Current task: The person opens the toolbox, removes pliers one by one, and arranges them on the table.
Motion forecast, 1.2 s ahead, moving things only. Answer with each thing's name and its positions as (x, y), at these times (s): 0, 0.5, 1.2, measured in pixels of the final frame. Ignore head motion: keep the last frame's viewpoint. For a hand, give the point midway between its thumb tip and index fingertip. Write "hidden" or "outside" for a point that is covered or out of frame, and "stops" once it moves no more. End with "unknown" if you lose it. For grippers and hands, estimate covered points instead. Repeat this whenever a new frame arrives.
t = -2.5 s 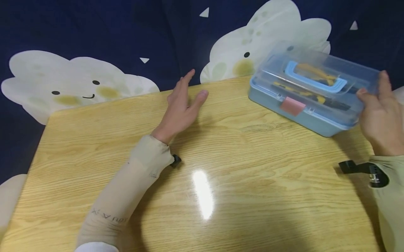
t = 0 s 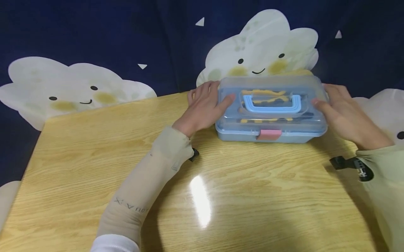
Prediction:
blue plastic toolbox with clear lid: (271, 110) (253, 114) (214, 120)
left hand: (228, 89) (209, 94) (170, 101)
right hand: (321, 91) (300, 91) (257, 96)

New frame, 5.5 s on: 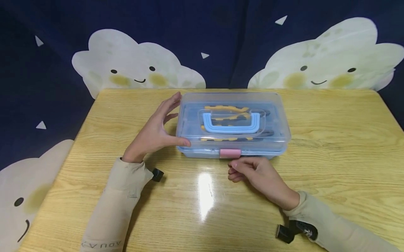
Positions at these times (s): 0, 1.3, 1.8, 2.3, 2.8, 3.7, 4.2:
left hand: (188, 116) (191, 118) (193, 120) stops
right hand: (232, 165) (236, 155) stops

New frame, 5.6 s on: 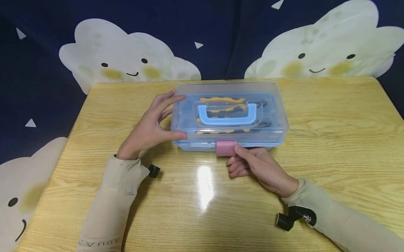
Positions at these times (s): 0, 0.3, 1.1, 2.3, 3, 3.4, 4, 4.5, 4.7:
blue plastic toolbox with clear lid: (228, 118) (228, 117) (228, 118) (228, 117) (231, 120) (234, 125) (236, 130) stops
right hand: (231, 156) (232, 158) (230, 167) (277, 111) (274, 122) (281, 129) (284, 134) stops

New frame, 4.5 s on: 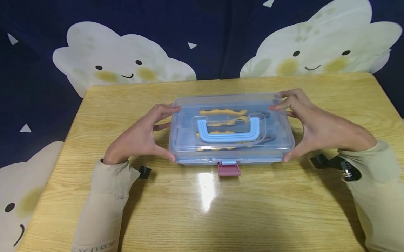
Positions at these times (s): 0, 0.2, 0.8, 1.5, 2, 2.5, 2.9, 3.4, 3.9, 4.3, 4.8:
left hand: (179, 135) (179, 135) (178, 135) (178, 133) (177, 134) (177, 141) (176, 140) (176, 138) (174, 122) (170, 112) (168, 116)
right hand: (279, 135) (278, 135) (278, 135) (278, 135) (278, 135) (281, 139) (283, 138) (284, 138) (285, 125) (287, 106) (286, 102)

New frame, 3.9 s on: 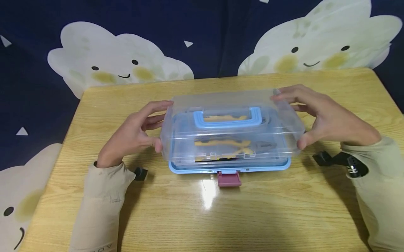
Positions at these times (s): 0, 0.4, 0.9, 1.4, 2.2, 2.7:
left hand: (169, 123) (165, 113) (164, 116) (169, 121) (167, 118) (167, 117)
right hand: (282, 124) (284, 104) (283, 100) (286, 101) (288, 104) (288, 106)

